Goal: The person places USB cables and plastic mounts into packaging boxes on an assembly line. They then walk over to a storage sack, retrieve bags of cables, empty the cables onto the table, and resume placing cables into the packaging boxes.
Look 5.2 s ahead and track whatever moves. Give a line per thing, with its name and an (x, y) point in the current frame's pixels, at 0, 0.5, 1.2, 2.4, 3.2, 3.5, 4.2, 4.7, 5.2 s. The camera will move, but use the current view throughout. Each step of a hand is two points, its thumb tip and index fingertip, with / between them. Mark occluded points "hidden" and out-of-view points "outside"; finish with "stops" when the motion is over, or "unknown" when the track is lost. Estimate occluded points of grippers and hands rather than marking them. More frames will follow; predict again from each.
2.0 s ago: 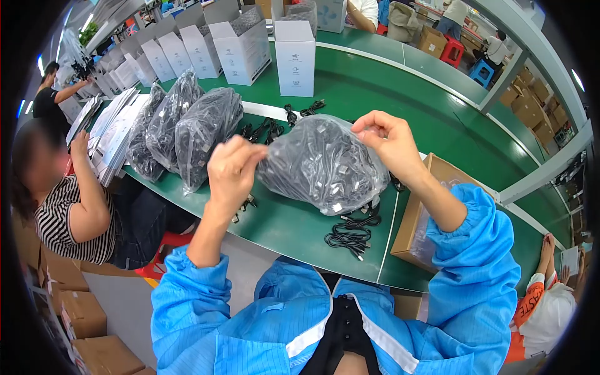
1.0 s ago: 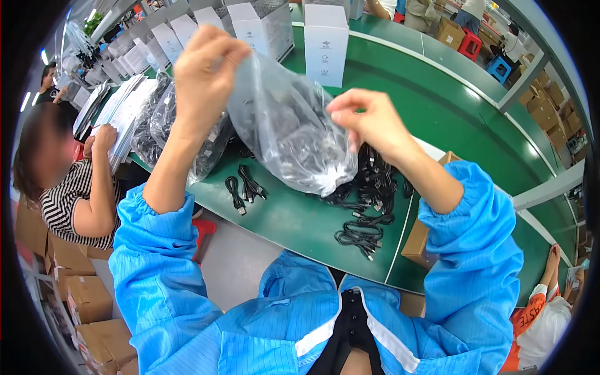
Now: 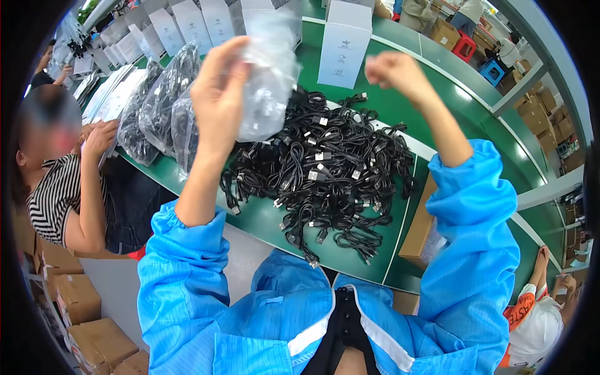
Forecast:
clear plastic bag: (267, 80) (202, 86) (188, 210) hidden hidden hidden hidden hidden hidden
coiled black USB cable: hidden hidden hidden (424, 141) (462, 139) (345, 56) (364, 19) (330, 2) (323, 2)
left hand: (246, 63)/(242, 43) (161, 86)/(156, 63) (167, 216)/(167, 205) (428, 132)/(437, 127) (471, 138)/(465, 145) (352, 61)/(348, 68) (360, 23)/(361, 22) outside (322, 4)/outside
right hand: (362, 70)/(363, 69) (373, 120)/(373, 117) (422, 141)/(417, 131) (488, 176)/(487, 166) (463, 147)/(461, 143) (428, 121)/(423, 110) (422, 137)/(413, 119) (445, 146)/(440, 133) (434, 141)/(429, 129)

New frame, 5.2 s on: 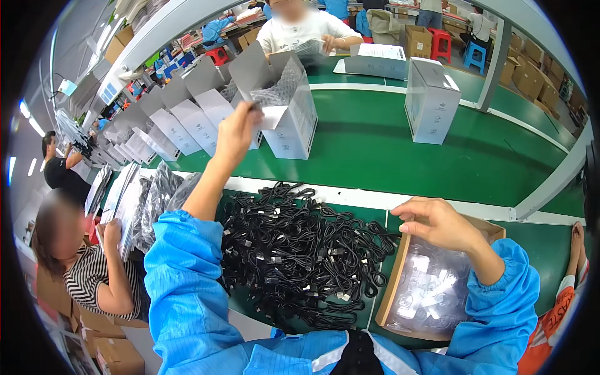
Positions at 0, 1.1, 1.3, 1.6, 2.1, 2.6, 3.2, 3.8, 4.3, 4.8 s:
coiled black USB cable: hidden hidden hidden hidden (373, 213) (353, 175) (220, 99) hidden hidden hidden
clear plastic mount: hidden hidden hidden (419, 221) (389, 211) (359, 174) hidden hidden hidden hidden
left hand: (254, 114)/(257, 106) (288, 109)/(287, 97) (296, 114)/(294, 92) (303, 120)/(302, 89) (366, 223)/(372, 211) (337, 170)/(345, 164) (219, 105)/(222, 99) (247, 95)/(247, 82) (262, 98)/(250, 77) (251, 182)/(250, 176)
right hand: (403, 230)/(397, 214) (417, 241)/(420, 232) (413, 235)/(415, 231) (418, 213)/(424, 213) (402, 209)/(397, 204) (374, 216)/(374, 201) (365, 219)/(358, 209) (366, 204)/(361, 200) (373, 256)/(374, 239) (370, 260)/(372, 248)

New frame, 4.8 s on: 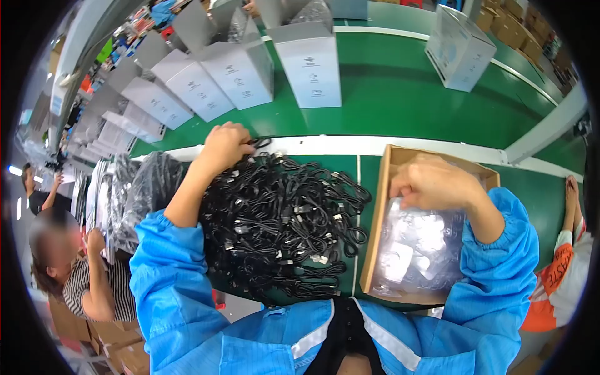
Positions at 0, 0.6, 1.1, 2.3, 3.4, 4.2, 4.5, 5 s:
coiled black USB cable: (258, 144) (306, 149) (332, 162) (188, 59) hidden hidden hidden hidden
coiled black USB cable: hidden hidden hidden hidden (195, 158) (137, 76) (131, 87) (155, 77)
left hand: (250, 143)/(248, 137) (308, 147)/(312, 151) (332, 158)/(340, 166) (179, 66)/(182, 61) (193, 161)/(191, 154) (140, 87)/(140, 70) (128, 93)/(128, 83) (152, 84)/(154, 80)
right hand: (407, 211)/(406, 197) (398, 199)/(397, 190) (394, 169)/(400, 174) (315, 154)/(313, 158) (311, 155)/(322, 154) (248, 180)/(247, 137) (251, 182)/(242, 156) (248, 173)/(238, 155)

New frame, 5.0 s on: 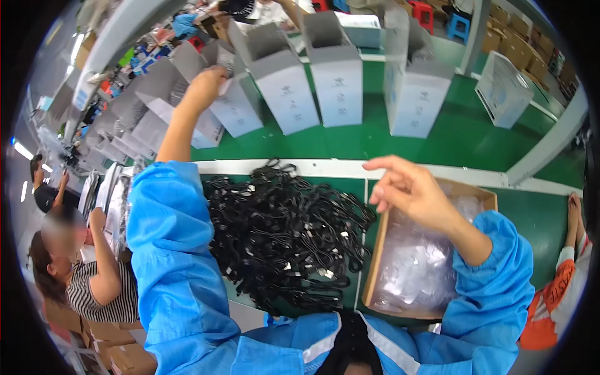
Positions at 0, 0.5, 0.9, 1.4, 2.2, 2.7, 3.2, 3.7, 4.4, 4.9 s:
coiled black USB cable: hidden (261, 167) (256, 165) (309, 155) (162, 101) hidden hidden hidden hidden hidden
coiled black USB cable: hidden hidden hidden hidden (211, 171) (211, 171) (211, 171) (207, 146) (212, 165) (203, 164)
clear plastic mount: hidden hidden hidden hidden hidden hidden hidden (335, 196) (240, 169) (227, 168)
left hand: (221, 79)/(222, 76) (237, 77)/(224, 65) (251, 155)/(248, 150) (295, 156)/(300, 145) (158, 107)/(160, 96) (180, 103)/(180, 93) (193, 120)/(190, 108) (224, 152)/(230, 144) (236, 155)/(255, 154) (218, 150)/(236, 146)
right hand: (383, 192)/(370, 173) (392, 210)/(395, 204) (386, 181)/(388, 179) (335, 184)/(338, 184) (311, 194)/(308, 192) (326, 187)/(327, 185) (349, 212)/(349, 202) (330, 175)/(328, 171) (306, 166)/(306, 147) (302, 169)/(317, 169)

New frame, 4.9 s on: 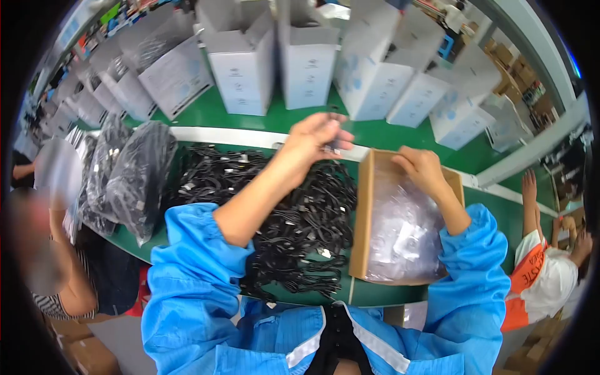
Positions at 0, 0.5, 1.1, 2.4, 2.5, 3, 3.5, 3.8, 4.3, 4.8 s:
coiled black USB cable: (335, 133) (306, 105) (121, 56) (132, 61) hidden hidden hidden hidden hidden hidden
coiled black USB cable: hidden hidden hidden hidden hidden hidden hidden (227, 131) (282, 145) (119, 34)
clear plastic mount: (333, 143) (309, 119) hidden hidden hidden hidden hidden hidden hidden hidden
left hand: (336, 121)/(343, 121) (309, 95)/(316, 94) (127, 72)/(125, 60) (138, 70)/(140, 63) (147, 65)/(146, 59) (171, 64)/(156, 53) (226, 127)/(218, 118) (232, 121)/(229, 122) (277, 127)/(293, 139) (119, 48)/(120, 33)
right hand: (395, 159)/(404, 161) (395, 159)/(406, 162) (386, 156)/(393, 158) (363, 152)/(367, 151) (361, 152)/(366, 151) (351, 152)/(357, 150) (335, 162)/(342, 152) (326, 175)/(334, 166) (289, 149)/(295, 150) (277, 156)/(278, 156)

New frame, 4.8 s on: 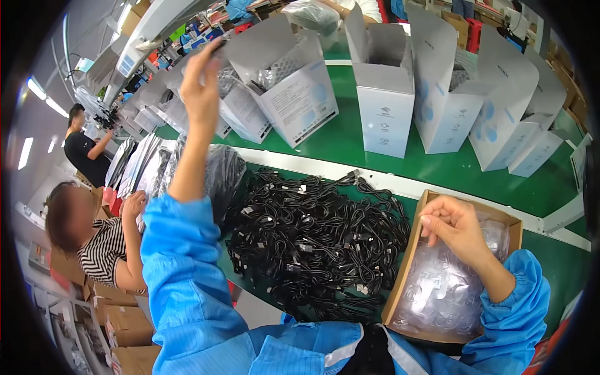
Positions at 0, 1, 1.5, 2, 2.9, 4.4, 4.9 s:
coiled black USB cable: hidden hidden hidden hidden (309, 171) (316, 165) (182, 101)
open white packaging box: (242, 111) (242, 111) (242, 111) (249, 106) (262, 105) stops
left hand: (222, 63)/(221, 45) (237, 97)/(227, 79) (232, 101)/(199, 101) (260, 107)/(221, 95) (301, 171)/(302, 159) (307, 171)/(321, 153) (180, 105)/(183, 98)
right hand: (425, 219)/(424, 218) (402, 215)/(401, 215) (394, 210)/(394, 210) (379, 206)/(378, 206) (387, 223)/(390, 211) (328, 179)/(327, 181) (316, 185)/(317, 185)

